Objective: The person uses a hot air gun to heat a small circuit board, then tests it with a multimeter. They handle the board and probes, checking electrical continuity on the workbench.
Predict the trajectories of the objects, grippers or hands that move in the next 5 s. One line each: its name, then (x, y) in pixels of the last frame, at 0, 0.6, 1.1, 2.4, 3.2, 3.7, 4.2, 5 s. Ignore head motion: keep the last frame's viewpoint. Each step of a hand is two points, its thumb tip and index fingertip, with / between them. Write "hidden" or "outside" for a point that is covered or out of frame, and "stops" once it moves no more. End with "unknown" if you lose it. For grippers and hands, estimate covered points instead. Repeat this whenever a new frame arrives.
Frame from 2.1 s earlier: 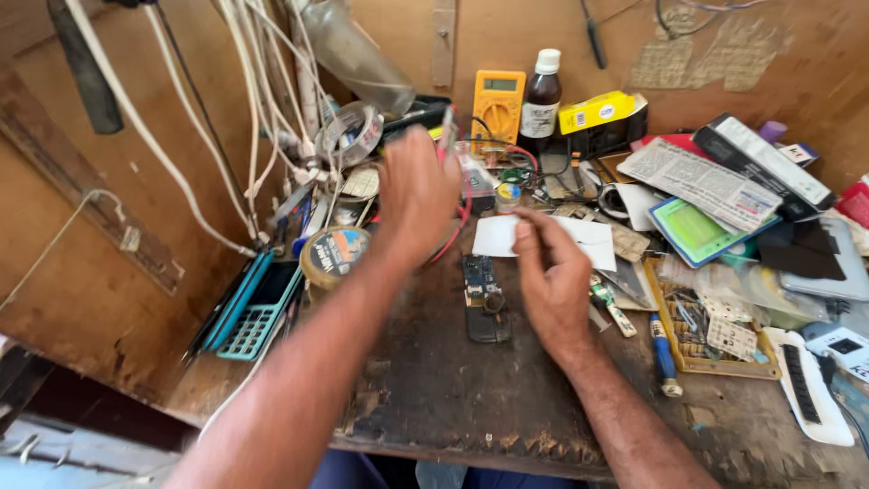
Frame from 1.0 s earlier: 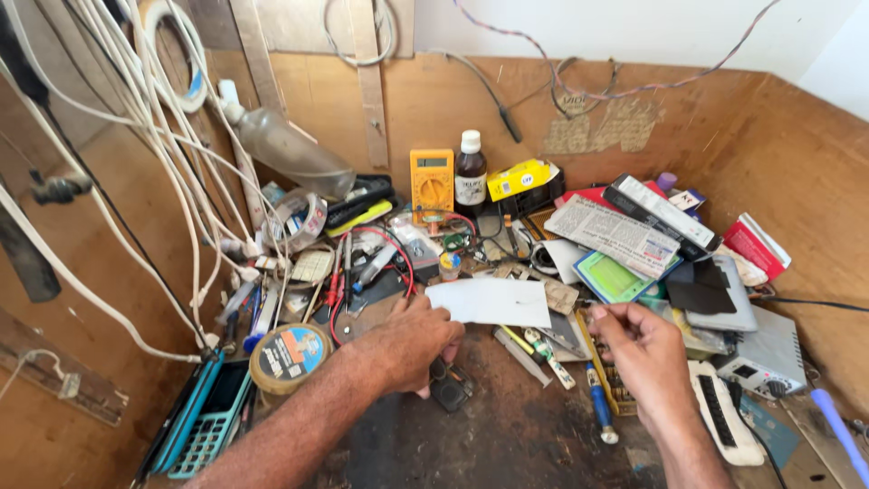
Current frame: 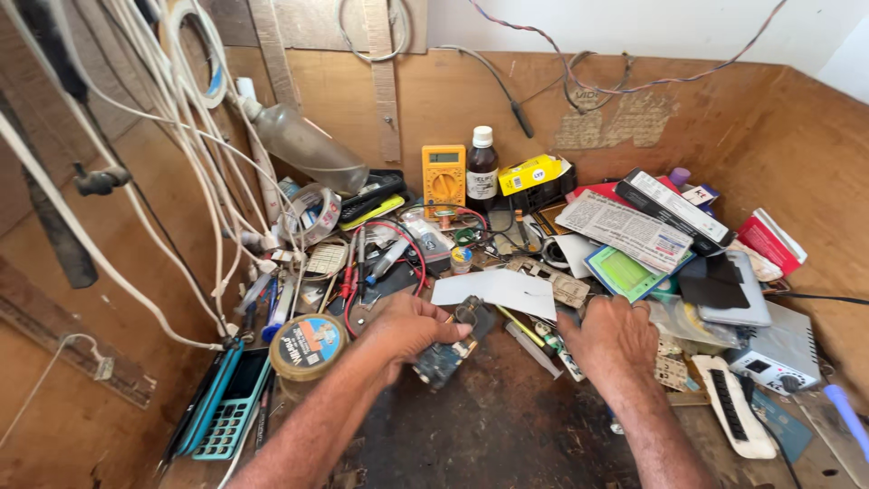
small phone circuit board: (452, 342) (448, 340) (447, 340) (410, 362) (410, 362) (428, 337) (433, 341) (418, 331)
flat black phone battery: hidden hidden hidden (545, 301) (508, 313) (505, 317) (514, 315) (487, 311)
left hand: (467, 335)/(451, 331) (437, 309)/(458, 313) (450, 323)/(448, 318) (500, 283)/(526, 292) (460, 309)/(469, 294) (453, 341)/(414, 322) (455, 325)/(447, 317) (429, 318)/(447, 296)
right hand: (555, 322)/(593, 328) (553, 325)/(589, 331) (560, 323)/(584, 313) (560, 271)/(557, 268) (522, 306)/(517, 302) (524, 309)/(520, 305) (535, 307)/(528, 308) (506, 304)/(496, 291)

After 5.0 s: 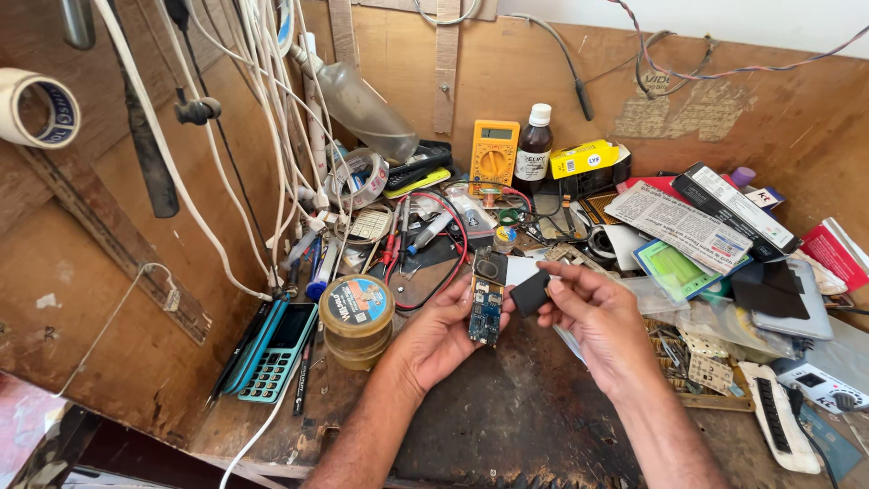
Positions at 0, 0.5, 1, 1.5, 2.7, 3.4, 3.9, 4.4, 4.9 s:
small phone circuit board: (486, 297) (480, 296) (476, 300) (477, 301) (472, 310) (476, 309) (479, 311) (486, 311) (488, 311)
flat black phone battery: (531, 292) (493, 305) (489, 309) (489, 308) (490, 308) (491, 309) (492, 310) (498, 308) (497, 303)
left hand: (470, 292)/(489, 273) (469, 291)/(489, 279) (468, 289)/(492, 282) (471, 294)/(493, 283) (474, 294)/(491, 285) (474, 291)/(493, 284) (477, 294)/(495, 286) (486, 290)/(492, 269) (486, 280)/(496, 268)
right hand: (553, 287)/(543, 273) (509, 290)/(502, 280) (504, 291)/(498, 284) (503, 298)/(497, 284) (501, 329)/(492, 292) (502, 331)/(493, 291) (500, 340)/(493, 289) (508, 333)/(505, 299) (507, 326)/(504, 296)

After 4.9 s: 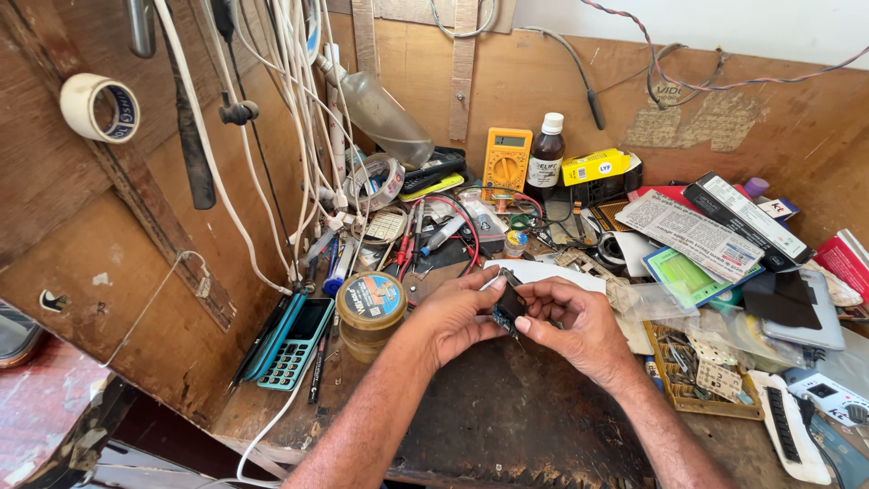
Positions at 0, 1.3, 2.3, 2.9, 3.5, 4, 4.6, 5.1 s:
small phone circuit board: (506, 302) (536, 261) (542, 260) (530, 266) (531, 264) (529, 261) (496, 262) (479, 279)
left hand: (502, 280)/(512, 270) (525, 240)/(532, 233) (524, 273)/(497, 272) (539, 271)/(508, 260) (547, 268)/(497, 253) (547, 267)/(499, 246) (517, 281)/(454, 239) (496, 296)/(441, 251)
right hand: (521, 325)/(519, 296) (573, 261)/(537, 271) (586, 267)/(549, 272) (566, 279)/(550, 270) (564, 277)/(536, 274) (562, 275)/(531, 274) (566, 272)/(543, 272) (550, 271)/(540, 268)

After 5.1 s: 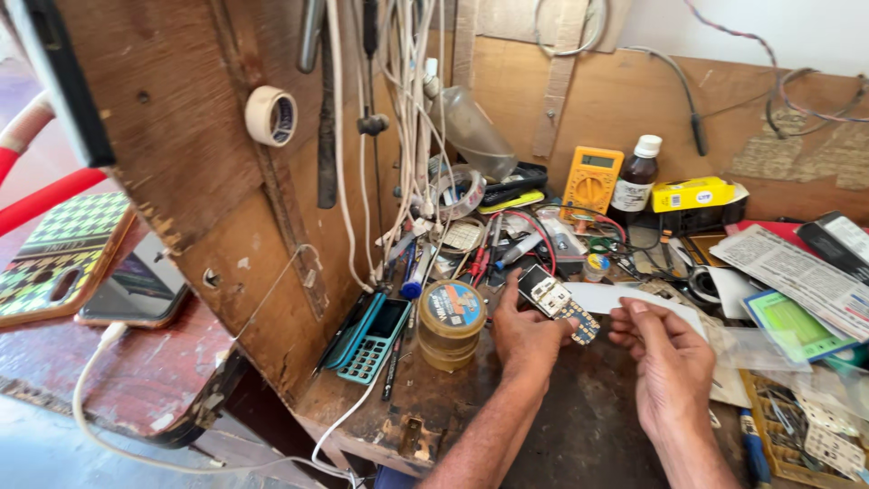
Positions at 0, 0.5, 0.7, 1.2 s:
right hand: (641, 307)/(628, 302) (346, 399)/(351, 391) (336, 388)/(329, 380) (359, 363)/(342, 353)

